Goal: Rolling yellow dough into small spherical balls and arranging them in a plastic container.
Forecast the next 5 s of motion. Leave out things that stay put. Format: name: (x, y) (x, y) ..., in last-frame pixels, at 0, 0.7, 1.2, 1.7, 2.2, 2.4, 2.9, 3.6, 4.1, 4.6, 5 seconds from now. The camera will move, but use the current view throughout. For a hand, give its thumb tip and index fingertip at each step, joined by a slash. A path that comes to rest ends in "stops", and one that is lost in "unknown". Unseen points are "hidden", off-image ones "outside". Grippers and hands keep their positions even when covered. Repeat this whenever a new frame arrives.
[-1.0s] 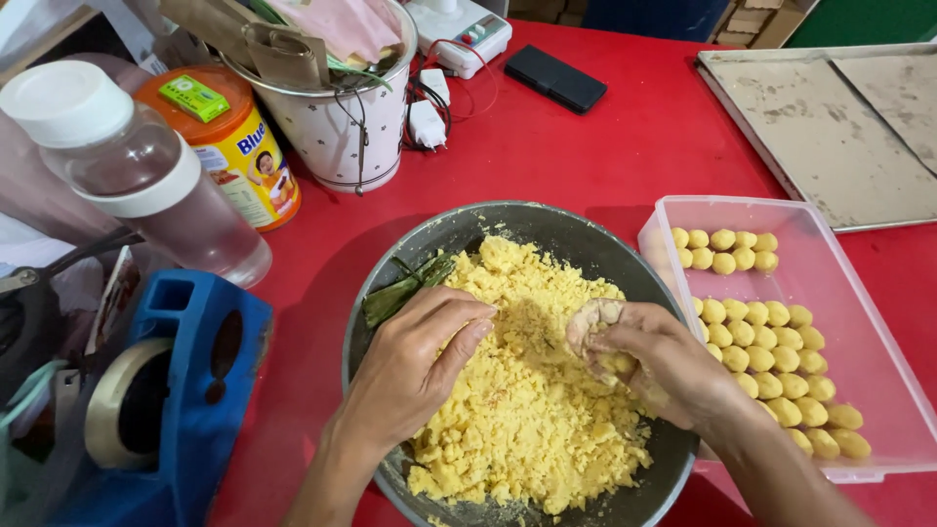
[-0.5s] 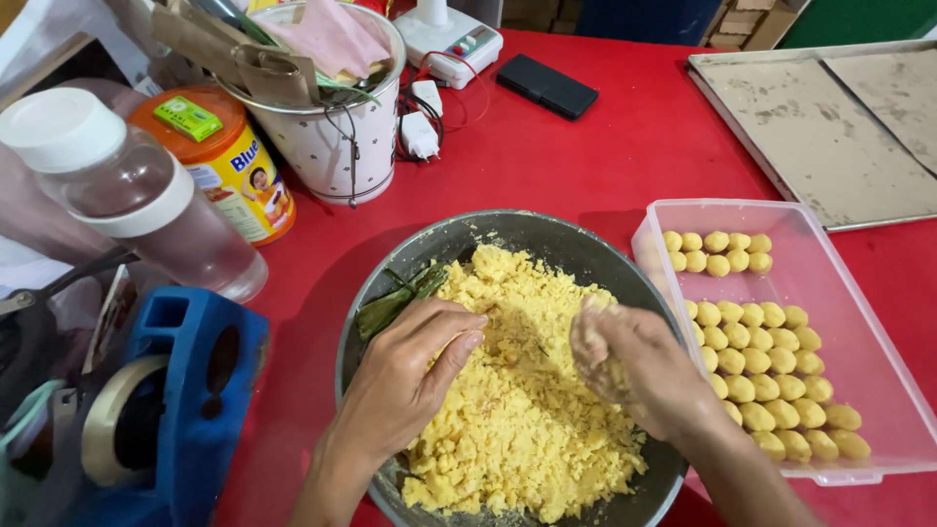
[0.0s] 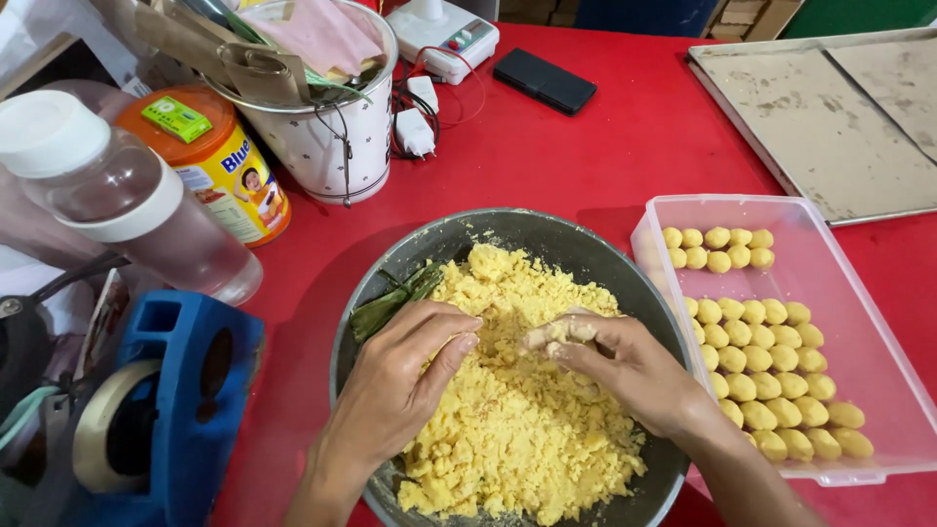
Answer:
small lump of yellow dough: (583, 340) (608, 375) (614, 353) (607, 346) (579, 353) (620, 358) (603, 359) (528, 350) (539, 368) (532, 348) (609, 368)
left hand: (469, 342)/(478, 325) (471, 345)/(480, 325) (470, 344)/(479, 325) (472, 344)/(481, 323) (474, 344)/(482, 325) (475, 345)/(483, 326) (530, 379)/(535, 329) (548, 376)/(540, 319) (557, 390)/(560, 339) (551, 377)/(541, 320) (580, 386)/(559, 284)
right hand: (551, 346)/(524, 345) (581, 328)/(590, 387) (610, 286)/(596, 347) (598, 300)/(562, 326) (585, 319)/(541, 320) (603, 291)/(595, 357) (624, 292)/(550, 313) (553, 355)/(538, 336) (546, 363)/(551, 351) (582, 322)/(546, 319) (613, 296)/(580, 359)

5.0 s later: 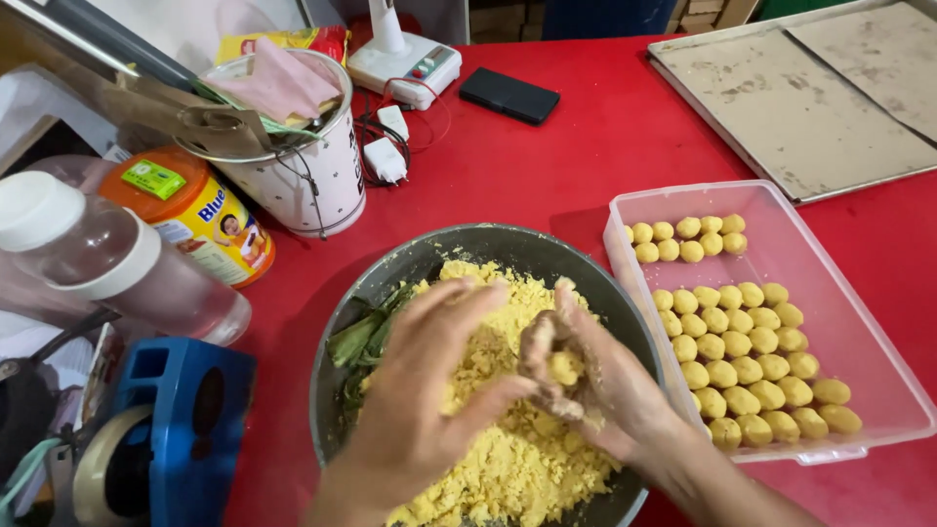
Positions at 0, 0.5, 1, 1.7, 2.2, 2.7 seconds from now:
small lump of yellow dough: (564, 367) (575, 344) (550, 331) (557, 326) (553, 333) (567, 350)
left hand: (525, 388)/(499, 293) (411, 342)/(415, 314) stops
right hand: (561, 298)/(536, 361) (557, 291)/(547, 356) (528, 337)/(504, 329) (546, 308)/(514, 314) (544, 327)/(515, 314) (523, 364)/(520, 378)

